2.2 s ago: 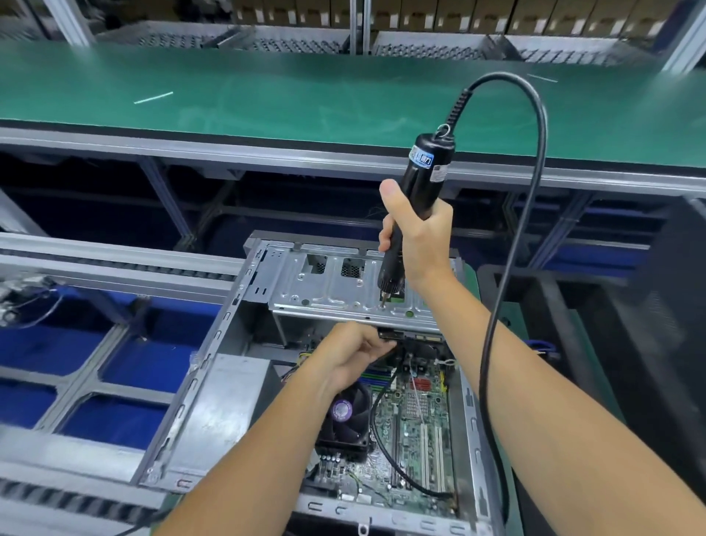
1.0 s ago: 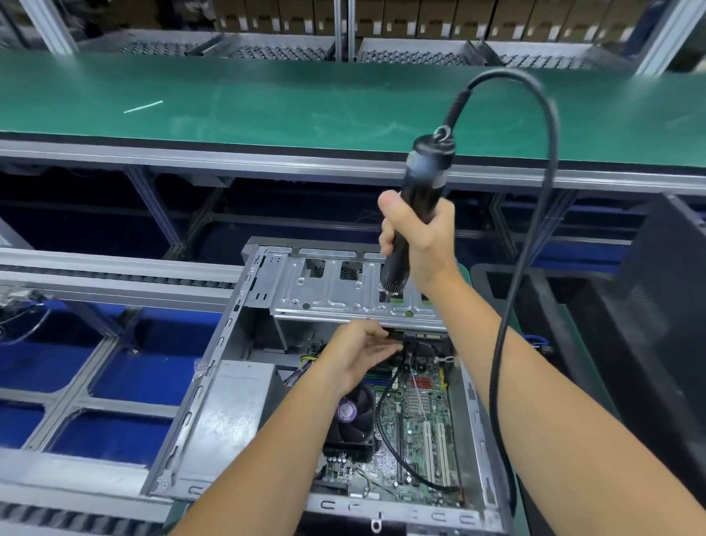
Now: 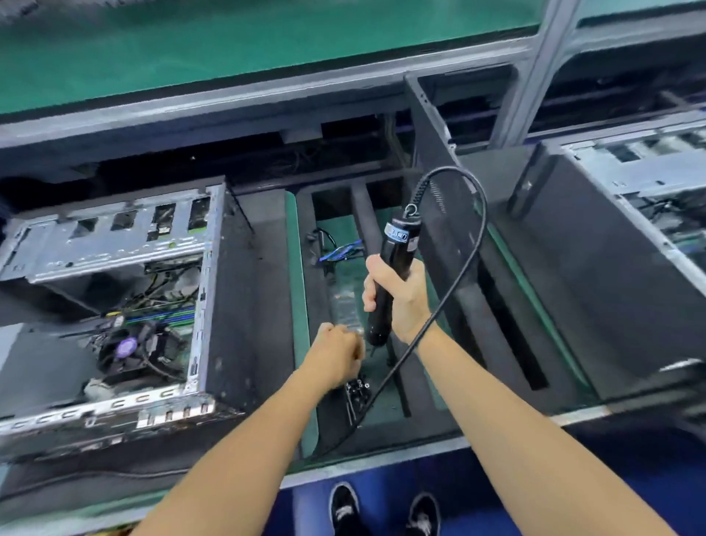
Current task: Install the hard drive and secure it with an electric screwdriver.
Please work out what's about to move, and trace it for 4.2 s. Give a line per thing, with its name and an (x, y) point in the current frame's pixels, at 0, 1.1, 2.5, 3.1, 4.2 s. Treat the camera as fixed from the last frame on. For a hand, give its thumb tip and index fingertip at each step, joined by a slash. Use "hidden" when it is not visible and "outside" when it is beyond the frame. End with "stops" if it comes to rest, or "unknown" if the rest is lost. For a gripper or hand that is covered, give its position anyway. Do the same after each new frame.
black electric screwdriver: (392, 276) (396, 275) (65, 86) (104, 80) (101, 88)
small screw: hidden hidden (144, 216) (164, 212) (134, 209)
left hand: (351, 352)/(356, 358) (383, 389)/(383, 388) (144, 218)/(148, 218) (162, 215)/(166, 213) (164, 217)/(166, 211)
right hand: (362, 258)/(375, 283) (369, 260)/(380, 288) (0, 37)/(57, 85) (49, 39)/(92, 82) (50, 57)/(85, 94)

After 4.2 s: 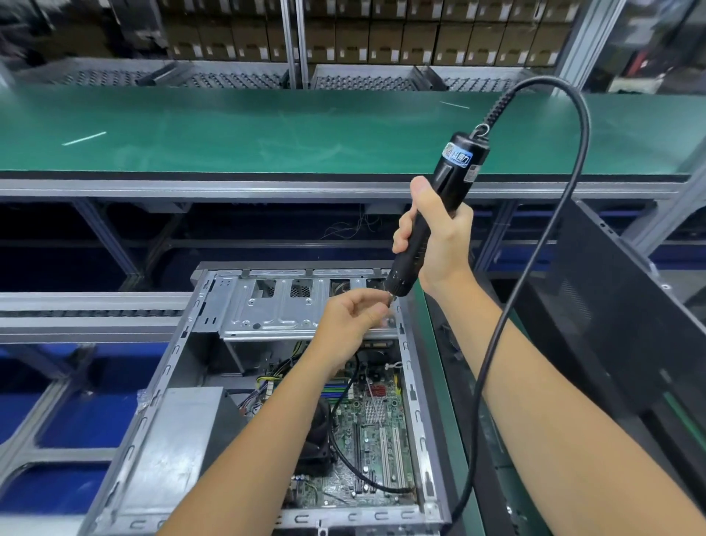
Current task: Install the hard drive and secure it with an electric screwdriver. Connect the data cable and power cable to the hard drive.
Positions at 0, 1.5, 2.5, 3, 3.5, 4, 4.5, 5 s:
black electric screwdriver: (438, 210) (401, 233) (481, 223) (566, 291) (542, 396) (455, 394) (419, 381) (424, 392)
left hand: (383, 305)/(389, 301) (379, 340)/(379, 340) (384, 337)/(372, 378) (525, 294)/(520, 337) (544, 333)/(549, 348) (459, 340)/(449, 347) (467, 346)/(455, 352) (453, 359)/(450, 357)
right hand: (408, 181)/(414, 210) (368, 225)/(380, 246) (456, 197)/(458, 222) (530, 299)/(544, 290) (552, 390)/(537, 359) (451, 408)/(451, 376) (448, 383)/(439, 379) (477, 342)/(474, 347)

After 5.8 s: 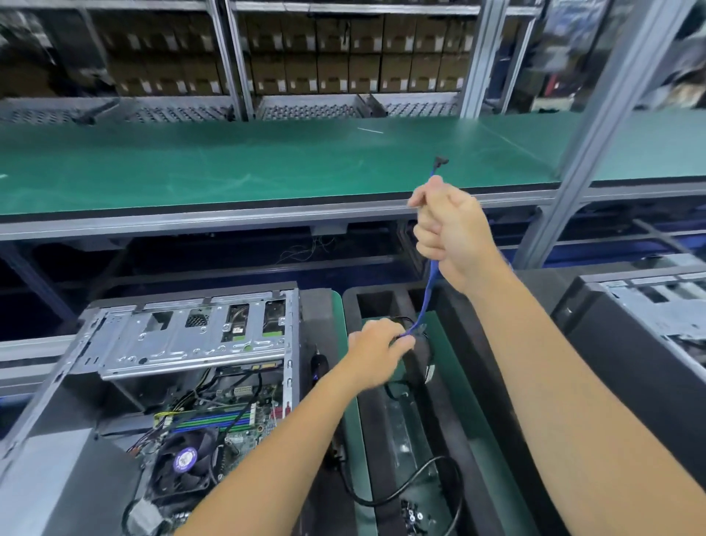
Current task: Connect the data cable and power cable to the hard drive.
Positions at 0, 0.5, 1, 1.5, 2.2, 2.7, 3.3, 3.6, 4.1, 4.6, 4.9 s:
blue SATA data cable: (426, 301) (340, 355) (218, 433) (236, 452) (217, 487) (224, 449) (229, 429) (247, 474) hidden hidden hidden
left hand: (408, 336)/(399, 354) (295, 324)/(313, 305) (205, 335)/(211, 346) (223, 379)/(223, 399) (222, 398)/(231, 393) (219, 374)/(232, 373) (212, 377)/(217, 365) (233, 391)/(234, 394) (261, 394)/(251, 396) (258, 391)/(254, 385) (257, 391)/(251, 390)
right hand: (430, 178)/(412, 202) (319, 258)/(303, 256) (208, 346)/(194, 333) (236, 357)/(223, 359) (239, 398)/(235, 392) (237, 384)/(219, 383) (232, 344)/(218, 368) (238, 373)/(225, 391) (254, 392)/(244, 384) (258, 385)/(240, 385) (258, 374)/(240, 377)

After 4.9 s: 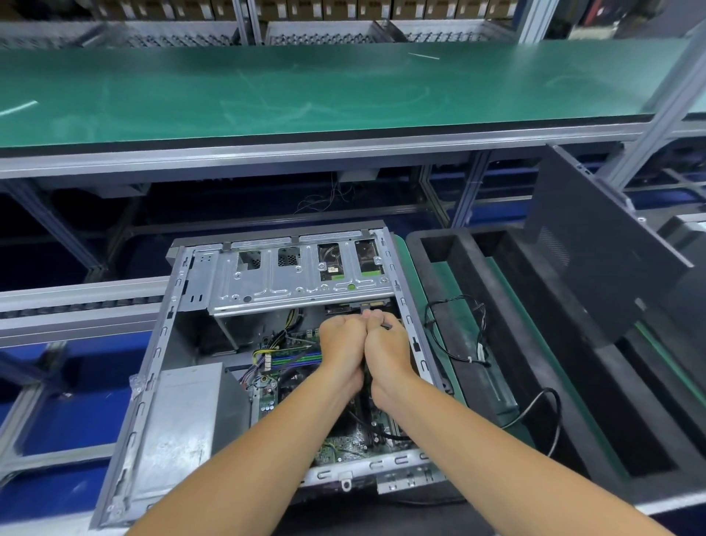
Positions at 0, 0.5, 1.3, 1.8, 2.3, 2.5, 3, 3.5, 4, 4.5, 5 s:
blue SATA data cable: hidden hidden (330, 329) (368, 336) (353, 371) (349, 375) (360, 373) (356, 372) (358, 376) (357, 377) (355, 385)
left hand: (372, 327)/(370, 326) (366, 329)/(373, 330) (320, 337)/(321, 340) (309, 346)/(313, 357) (347, 327)/(352, 332) (352, 327)/(355, 333) (346, 322)/(349, 326) (366, 333)/(361, 336) (353, 338)/(348, 345) (352, 340)/(346, 343) (356, 345)/(354, 342)
right hand: (373, 310)/(356, 314) (365, 308)/(361, 311) (328, 333)/(327, 340) (379, 370)/(381, 340) (352, 337)/(361, 333) (359, 335)/(357, 333) (381, 405)/(370, 398) (383, 354)/(380, 366) (398, 273)/(376, 264) (397, 275)/(378, 270) (395, 276)/(377, 270)

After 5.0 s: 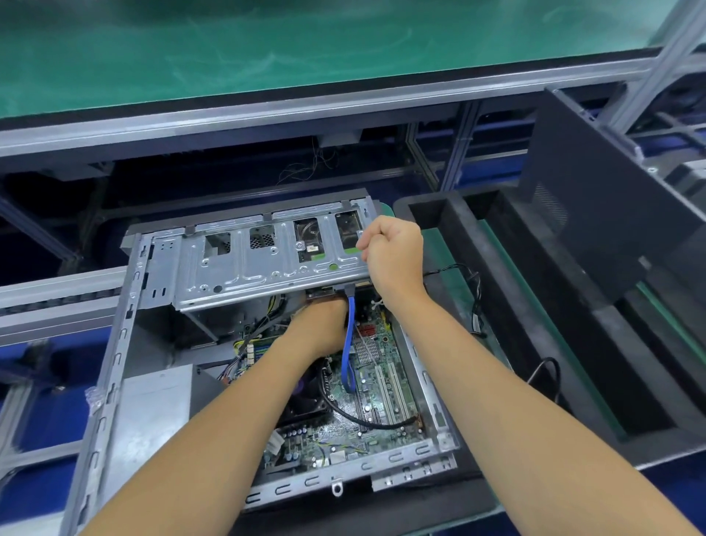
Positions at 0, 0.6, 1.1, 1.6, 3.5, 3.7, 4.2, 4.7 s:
left hand: (344, 328)/(342, 325) (351, 349)/(358, 352) (347, 322)/(363, 320) (342, 324)/(348, 323) (350, 322)/(342, 325) (370, 362)/(374, 358) (367, 367)/(368, 370) (367, 325)/(364, 331)

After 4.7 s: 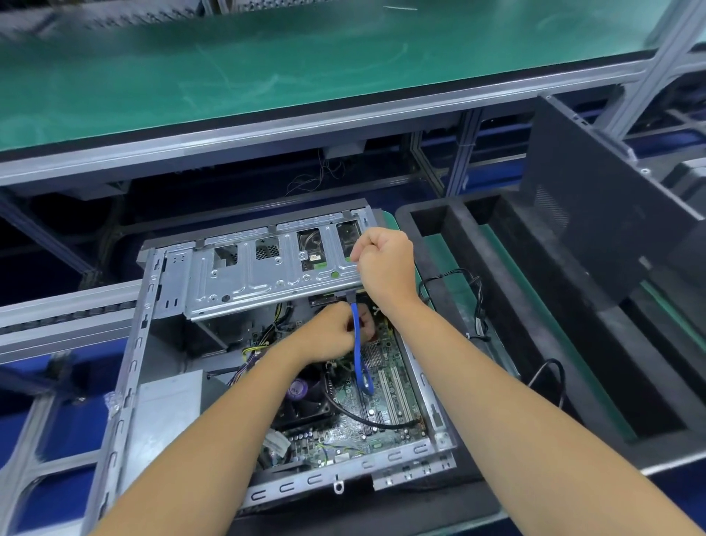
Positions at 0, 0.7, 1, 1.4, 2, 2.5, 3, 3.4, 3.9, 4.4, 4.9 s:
blue SATA data cable: (361, 378) (358, 374) (338, 378) (345, 376) (344, 377) (357, 395) (357, 396) (340, 393) (345, 391) (362, 389) (346, 387)
left hand: (369, 329)/(366, 336) (346, 321)/(338, 331) (353, 336)/(341, 334) (369, 294)/(344, 330) (331, 316)/(351, 326) (359, 320)/(378, 321) (357, 326)/(363, 320) (363, 340)/(357, 340) (360, 335)/(355, 333) (358, 333)/(356, 329) (353, 318)/(343, 318)

